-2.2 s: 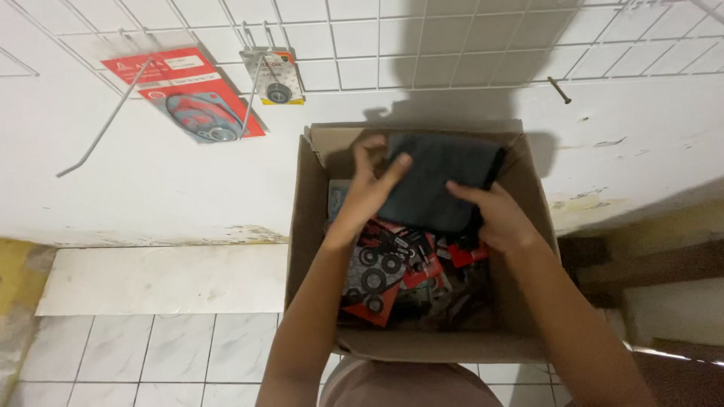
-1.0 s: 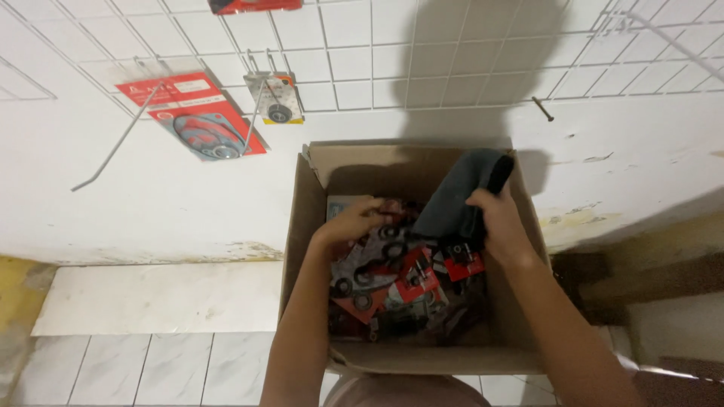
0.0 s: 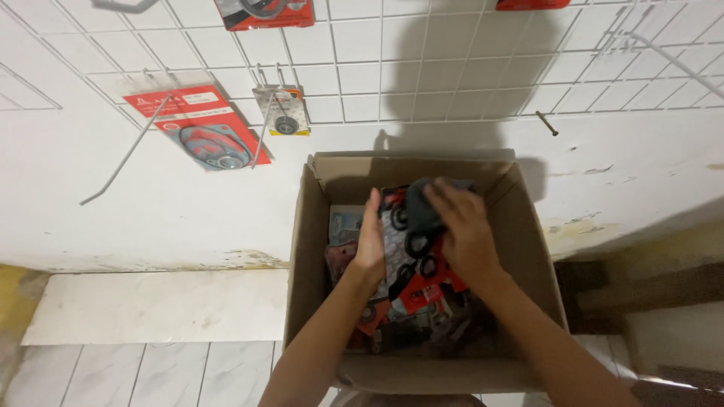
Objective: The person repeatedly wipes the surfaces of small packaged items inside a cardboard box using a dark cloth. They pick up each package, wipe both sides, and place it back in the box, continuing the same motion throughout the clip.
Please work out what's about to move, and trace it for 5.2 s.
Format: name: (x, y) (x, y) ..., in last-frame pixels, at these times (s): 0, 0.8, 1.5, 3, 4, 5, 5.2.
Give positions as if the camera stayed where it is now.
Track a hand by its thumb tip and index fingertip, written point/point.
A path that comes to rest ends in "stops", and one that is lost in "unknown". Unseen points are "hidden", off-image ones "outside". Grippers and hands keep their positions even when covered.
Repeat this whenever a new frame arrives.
dark grey cloth: (432, 206) (410, 220) (402, 236) (436, 205) (421, 222) (432, 205) (430, 212)
black, grey and orange pack of ring seals: (412, 244) (407, 235) (408, 228) (405, 235) (416, 248) stops
left hand: (380, 183)/(372, 191) (378, 174)/(428, 184) (369, 181)/(409, 189) (381, 188)/(389, 188) (392, 175)/(421, 188) (383, 194)/(392, 190) (404, 166)/(413, 192)
right hand: (458, 213)/(427, 185) (411, 229)/(392, 222) (407, 277)/(377, 258) (440, 216)/(420, 210) (428, 229)/(395, 219) (454, 215)/(428, 199) (446, 226)/(415, 205)

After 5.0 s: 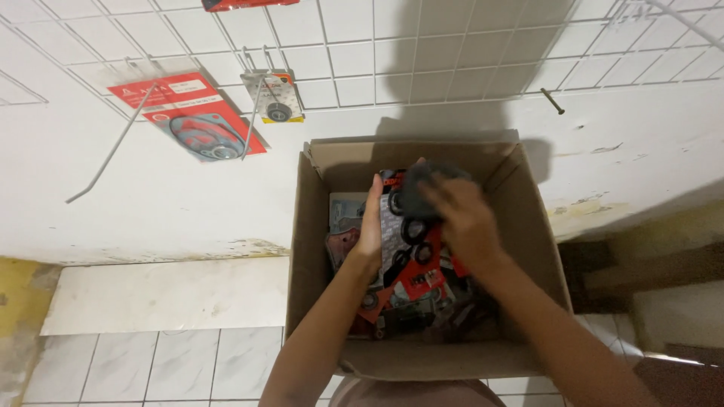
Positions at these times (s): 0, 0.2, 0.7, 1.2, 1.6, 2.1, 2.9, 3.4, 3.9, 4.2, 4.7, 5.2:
dark grey cloth: (430, 190) (428, 197) (398, 219) (424, 197) (416, 201) (415, 207) (413, 227) (405, 241) (409, 227) (416, 219) (413, 222) (436, 190)
black, grey and orange pack of ring seals: (408, 228) (412, 232) (395, 209) (401, 220) (399, 217) (391, 206) (374, 201) (383, 200) (387, 198) (397, 204) (407, 215) (409, 230)
left hand: (378, 179)/(389, 176) (399, 150)/(411, 177) (373, 168)/(418, 170) (375, 178)/(399, 182) (372, 166)/(404, 172) (355, 168)/(391, 172) (326, 167)/(359, 147) (332, 174)/(361, 159) (342, 176)/(375, 158) (351, 169)/(391, 170) (369, 178)/(401, 191) (383, 193)/(384, 184)
right hand: (452, 199)/(426, 184) (445, 211)/(413, 190) (406, 260)/(382, 235) (429, 214)/(411, 200) (418, 223)/(404, 214) (431, 213)/(405, 209) (424, 278)/(402, 238) (414, 300)/(384, 261) (422, 274)/(396, 242) (426, 267)/(396, 227) (420, 257)/(394, 233) (457, 210)/(429, 182)

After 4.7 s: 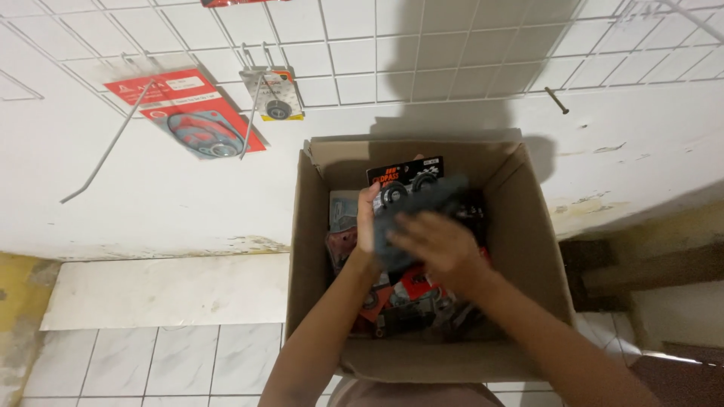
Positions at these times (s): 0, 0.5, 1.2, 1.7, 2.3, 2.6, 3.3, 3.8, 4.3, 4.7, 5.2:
dark grey cloth: (414, 220) (437, 187) (441, 192) (450, 185) (432, 203) (443, 186) (387, 251) (423, 206) (431, 191) (436, 192) (426, 205)
black, grey and orange pack of ring seals: (407, 213) (410, 228) (418, 233) (414, 230) (406, 226) (409, 225) (407, 211) (398, 219) (401, 220) (406, 223) (401, 215)
left hand: (370, 175)/(401, 189) (383, 191)/(385, 181) (391, 173)/(394, 184) (387, 176)/(386, 178) (383, 166)/(387, 172) (387, 178)/(382, 175) (366, 164)/(419, 150) (364, 171)/(399, 165) (363, 167)/(413, 147) (381, 177)/(409, 166) (359, 178)/(388, 181)
right hand: (421, 256)/(394, 231) (459, 207)/(430, 180) (459, 215)/(432, 188) (479, 199)/(455, 155) (434, 243)/(414, 222) (444, 199)/(428, 202) (381, 287)/(373, 286) (416, 223)/(405, 226) (440, 197)/(411, 192) (451, 197)/(418, 192) (424, 221)/(405, 220)

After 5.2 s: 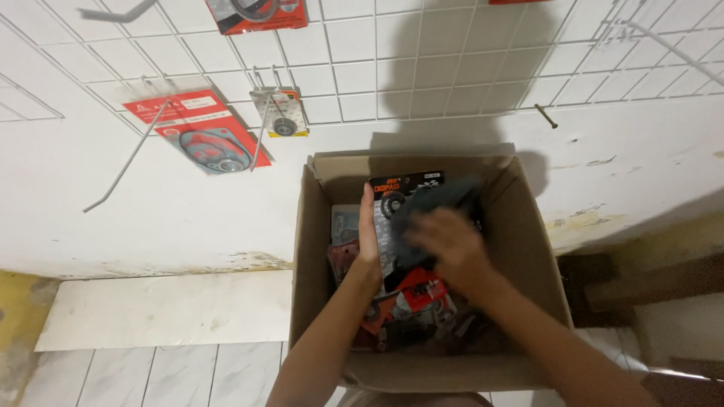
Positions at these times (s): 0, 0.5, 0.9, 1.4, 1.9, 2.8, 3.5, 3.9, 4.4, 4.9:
dark grey cloth: (430, 218) (399, 248) (402, 249) (444, 194) (451, 198) (403, 216) (407, 230) (403, 227) (423, 211) (413, 221)
black, grey and orange pack of ring seals: (405, 228) (405, 223) (406, 222) (416, 242) (419, 242) (404, 201) (401, 212) (391, 208) (398, 210) (406, 213)
left hand: (365, 192)/(392, 195) (363, 188)/(389, 183) (362, 187)/(415, 187) (382, 194)/(384, 197) (388, 196)/(424, 202) (365, 172)/(407, 175) (360, 177)/(392, 179) (359, 169)/(404, 164) (366, 178)/(396, 183) (377, 179)/(407, 183)
right hand: (428, 234)/(410, 232) (398, 265)/(375, 272) (403, 265)/(374, 267) (465, 219)/(434, 193) (462, 221)/(433, 201) (414, 229)/(379, 214) (414, 239)/(392, 221) (428, 246)/(402, 219) (451, 225)/(422, 192) (432, 241)/(400, 210)

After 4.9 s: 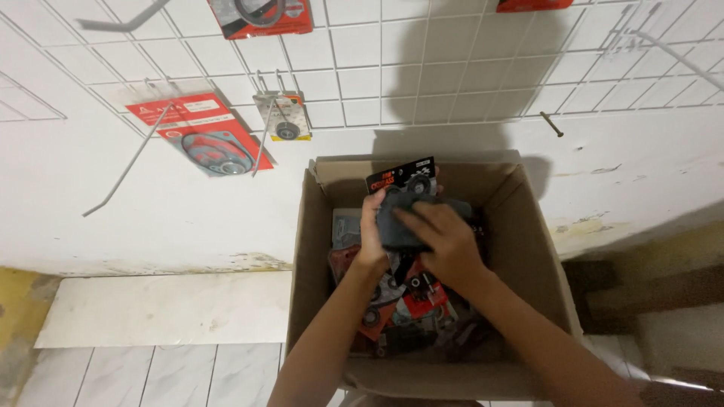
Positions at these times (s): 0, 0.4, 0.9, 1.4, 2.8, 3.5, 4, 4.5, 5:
dark grey cloth: (412, 220) (417, 205) (428, 204) (426, 210) (386, 261) (403, 234) (397, 253) (412, 239) (424, 223)
black, grey and orange pack of ring seals: (405, 213) (399, 212) (406, 218) (416, 229) (384, 211) (392, 210) (373, 207) (368, 202) (378, 206)
left hand: (376, 179)/(407, 183) (371, 173)/(404, 177) (362, 186)/(382, 185) (383, 191)/(398, 195) (356, 169)/(405, 170) (357, 181)/(391, 177) (319, 180)/(366, 163) (317, 175)/(367, 157) (333, 176)/(385, 158)
right hand: (430, 241)/(399, 210) (440, 220)/(412, 189) (449, 226)/(430, 190) (440, 223)/(398, 200) (376, 280)/(361, 274) (413, 272)/(392, 234) (404, 286)/(374, 263) (418, 251)/(394, 248) (446, 216)/(413, 211)

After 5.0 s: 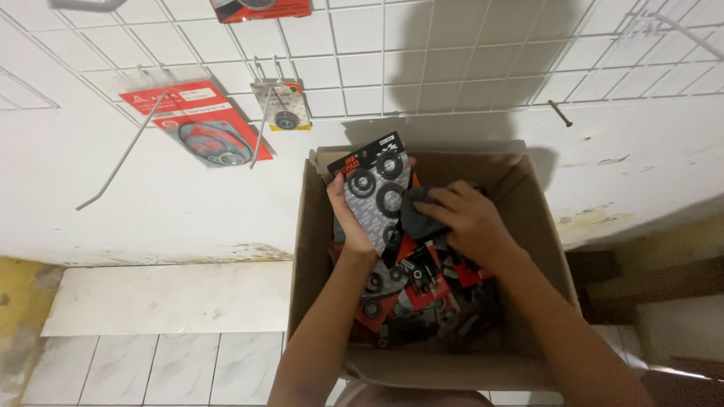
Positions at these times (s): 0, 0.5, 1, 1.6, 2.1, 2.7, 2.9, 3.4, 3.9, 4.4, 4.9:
dark grey cloth: (428, 215) (410, 231) (405, 230) (411, 219) (459, 198) (426, 209) (426, 215) (419, 228) (439, 236) (407, 219) (406, 200)
black, grey and orange pack of ring seals: (381, 197) (379, 194) (395, 202) (402, 195) (400, 206) (409, 209) (410, 211) (383, 197) (379, 195) (401, 199) (394, 202)
left hand: (335, 166)/(389, 148) (337, 172)/(373, 151) (375, 163)/(420, 164) (368, 199)/(384, 193) (366, 178)/(395, 168) (389, 180)/(417, 178) (384, 177)/(412, 175) (355, 164)/(393, 157) (348, 171)/(389, 156) (373, 167)/(411, 163) (360, 162)/(378, 163)
right hand: (450, 208)/(416, 203) (419, 236)/(397, 228) (407, 238)/(381, 225) (438, 233)/(415, 210) (465, 189)/(463, 168) (442, 221)/(418, 188) (447, 225)/(421, 198) (439, 240)/(412, 219) (445, 231)/(424, 207) (421, 242)/(389, 208) (428, 220)/(402, 192)

